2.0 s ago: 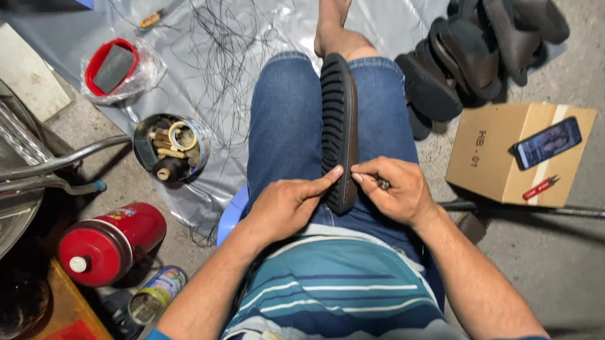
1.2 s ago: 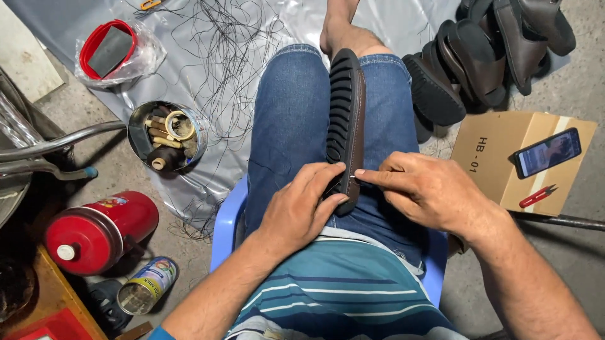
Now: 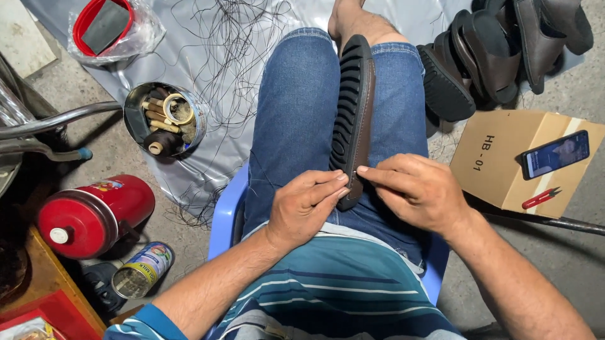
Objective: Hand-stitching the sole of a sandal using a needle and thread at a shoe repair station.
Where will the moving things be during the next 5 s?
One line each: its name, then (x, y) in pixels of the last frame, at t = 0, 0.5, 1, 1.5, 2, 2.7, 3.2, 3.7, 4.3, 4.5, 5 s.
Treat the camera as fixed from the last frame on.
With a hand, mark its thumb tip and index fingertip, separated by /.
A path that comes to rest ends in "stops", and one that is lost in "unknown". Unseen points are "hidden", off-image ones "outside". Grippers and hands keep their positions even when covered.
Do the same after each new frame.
brown sandal with black ribbed sole: (353, 121) (366, 125) (362, 123) (355, 124) (369, 121) (369, 126) (360, 128) (358, 125) (360, 129) (356, 127) (356, 124)
stitching awl needle: (357, 175) (355, 174) (374, 180) (394, 186) (416, 193) (389, 193) (388, 185) (398, 169) (407, 184) (377, 175) (365, 174)
black stitching thread: (269, 179) hidden hidden hidden hidden (361, 181) (368, 182) (346, 179) (321, 175) (293, 171) (284, 177)
left hand: (345, 192)/(346, 179) (338, 197)/(346, 186) (344, 203)/(352, 202) (327, 189)/(366, 163) (369, 188)/(375, 182) (354, 203)/(359, 196) (340, 197)/(346, 172) (330, 287)/(349, 271) (273, 168)/(289, 176) (246, 137)/(237, 129) (352, 191)/(347, 171)
right hand: (376, 179)/(362, 170) (371, 193)/(363, 172) (383, 194)/(366, 172) (399, 199)/(378, 172) (412, 201)/(400, 156) (378, 195)/(380, 194) (408, 181)/(410, 153) (372, 167)/(369, 161) (396, 194)/(384, 162) (406, 191)/(380, 168) (397, 184)/(367, 165)

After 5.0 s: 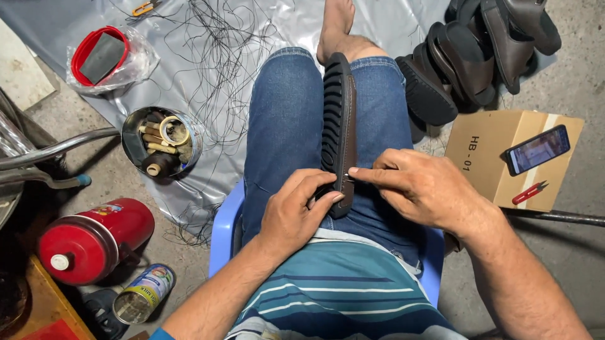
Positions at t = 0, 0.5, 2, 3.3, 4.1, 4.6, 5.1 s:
brown sandal with black ribbed sole: (338, 133) (336, 132) (340, 135) (351, 137) (343, 133) (343, 137) (338, 136)
stitching awl needle: (352, 178) hidden hidden hidden (383, 167) (387, 173) (352, 174)
black stitching thread: (276, 186) (267, 193) hidden hidden hidden hidden (311, 177)
left hand: (339, 195)/(333, 177) (335, 194)/(337, 179) (324, 192)/(353, 166) (347, 207)/(354, 201) (331, 274)/(350, 260) (319, 195)/(339, 174) (278, 159)/(268, 138)
right hand: (382, 186)/(352, 171) (369, 188)/(351, 171) (405, 195)/(378, 166) (499, 143)/(497, 141) (359, 161)/(355, 159) (363, 166)/(359, 160) (384, 188)/(358, 172)

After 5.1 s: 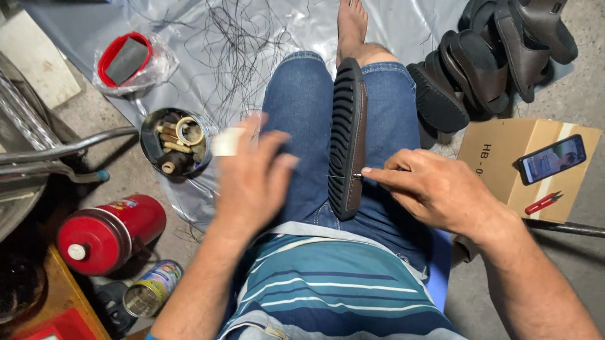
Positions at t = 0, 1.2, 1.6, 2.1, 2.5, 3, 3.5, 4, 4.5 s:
brown sandal with black ribbed sole: (347, 138) (347, 135) (361, 139) (362, 140) (365, 138) (351, 136) (351, 135) (362, 134) (357, 137)
stitching awl needle: (360, 175) hidden hidden hidden hidden hidden (384, 168) hidden hidden
black stitching thread: (320, 176) (281, 186) hidden hidden hidden hidden (372, 170) hidden hidden
left hand: (288, 157)/(280, 138) (345, 196)/(345, 176) (311, 199)/(321, 186) (338, 204)/(339, 188) (316, 212)/(323, 207) (338, 185)/(346, 162) (351, 191)/(360, 155) (351, 191)/(356, 183) (352, 198)/(360, 192)
right hand: (391, 190)/(365, 173) (367, 179)/(356, 171) (374, 185)/(365, 168) (380, 190)/(366, 172) (385, 187)/(368, 171) (371, 186)/(364, 178) (424, 191)/(390, 160) (371, 192)/(375, 190) (603, 124)/(580, 109)

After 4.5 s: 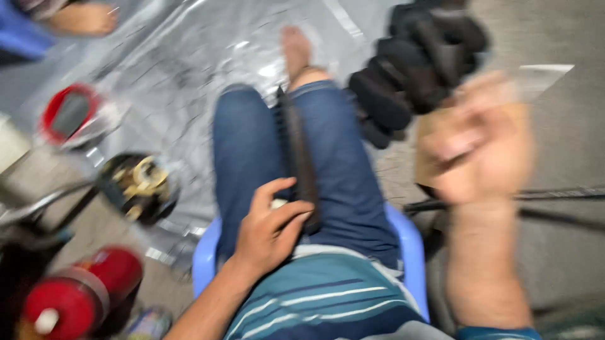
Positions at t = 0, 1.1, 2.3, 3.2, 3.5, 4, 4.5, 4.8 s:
stitching awl needle: hidden (325, 184) (306, 186) (297, 185) (295, 184) (297, 184) (299, 183) hidden
black stitching thread: hidden hidden hidden hidden (229, 212) (273, 200) (277, 201) hidden
left hand: (303, 216)/(309, 210) (277, 292)/(293, 293) (295, 210)/(288, 179) (298, 209)/(293, 191) (301, 208)/(295, 192) (197, 202)/(186, 188) (253, 226)/(259, 222) (283, 214)/(289, 207)
right hand: (486, 116)/(470, 105) (310, 183)/(305, 183) (335, 194)/(312, 186) (333, 197)/(308, 185) (318, 188)/(304, 183) (323, 189)/(313, 183) (325, 193)/(318, 191) (320, 193)/(311, 192)

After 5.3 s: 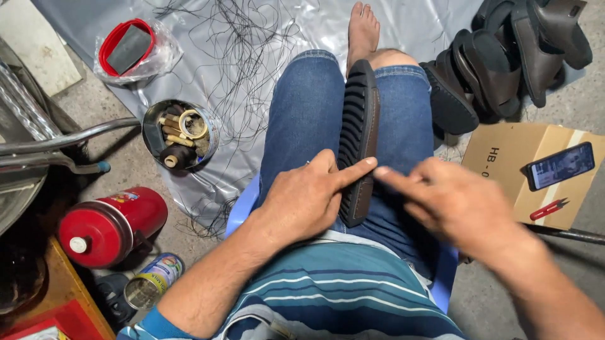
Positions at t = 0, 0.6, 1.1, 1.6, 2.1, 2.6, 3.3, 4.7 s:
brown sandal with black ribbed sole: (358, 142) (385, 150) (383, 156) (374, 154) (368, 149) (366, 143) (361, 145) (359, 144)
stitching awl needle: hidden hidden (383, 199) (389, 188) (397, 176) (395, 174) (373, 175) (357, 170)
left hand: (338, 190)/(373, 160) (369, 190)/(375, 183) (375, 220)/(378, 210) (368, 211)/(371, 205) (341, 197)/(348, 187) (348, 189)/(359, 171) (354, 196)/(352, 169) (333, 194)/(340, 183)
right hand: (411, 205)/(384, 169) (395, 192)/(384, 184) (390, 208)/(397, 209) (547, 178)/(558, 151) (384, 171)/(378, 169) (382, 170)/(378, 167) (402, 192)/(376, 172) (380, 177)/(375, 174)

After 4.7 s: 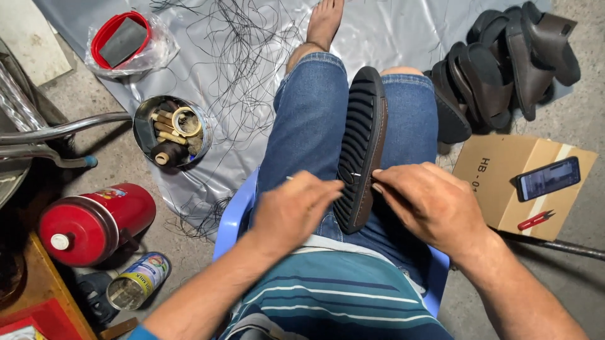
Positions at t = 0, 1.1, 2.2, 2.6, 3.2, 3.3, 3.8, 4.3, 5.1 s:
brown sandal with black ribbed sole: (361, 149) (373, 144) (378, 155) (371, 150) (370, 148) (370, 148) (367, 151) (366, 148) (367, 145)
stitching awl needle: (357, 175) (405, 174) (403, 180) (403, 182) (406, 175) (408, 177) (401, 187) (375, 172) hidden
left hand: (331, 198)/(339, 188) (385, 196)/(389, 159) (365, 199)/(375, 195) (343, 187)/(351, 170) (359, 211)/(360, 167) (352, 193)/(360, 168) (244, 128)/(249, 143) (352, 185)/(356, 138) (364, 188)/(370, 144)
right hand: (380, 183)/(376, 180) (448, 200)/(413, 163) (565, 141)/(560, 140) (396, 177)/(395, 169) (384, 161)/(384, 159) (384, 161)/(385, 160) (420, 198)/(404, 172) (406, 186)/(377, 167) (400, 191)/(381, 164)

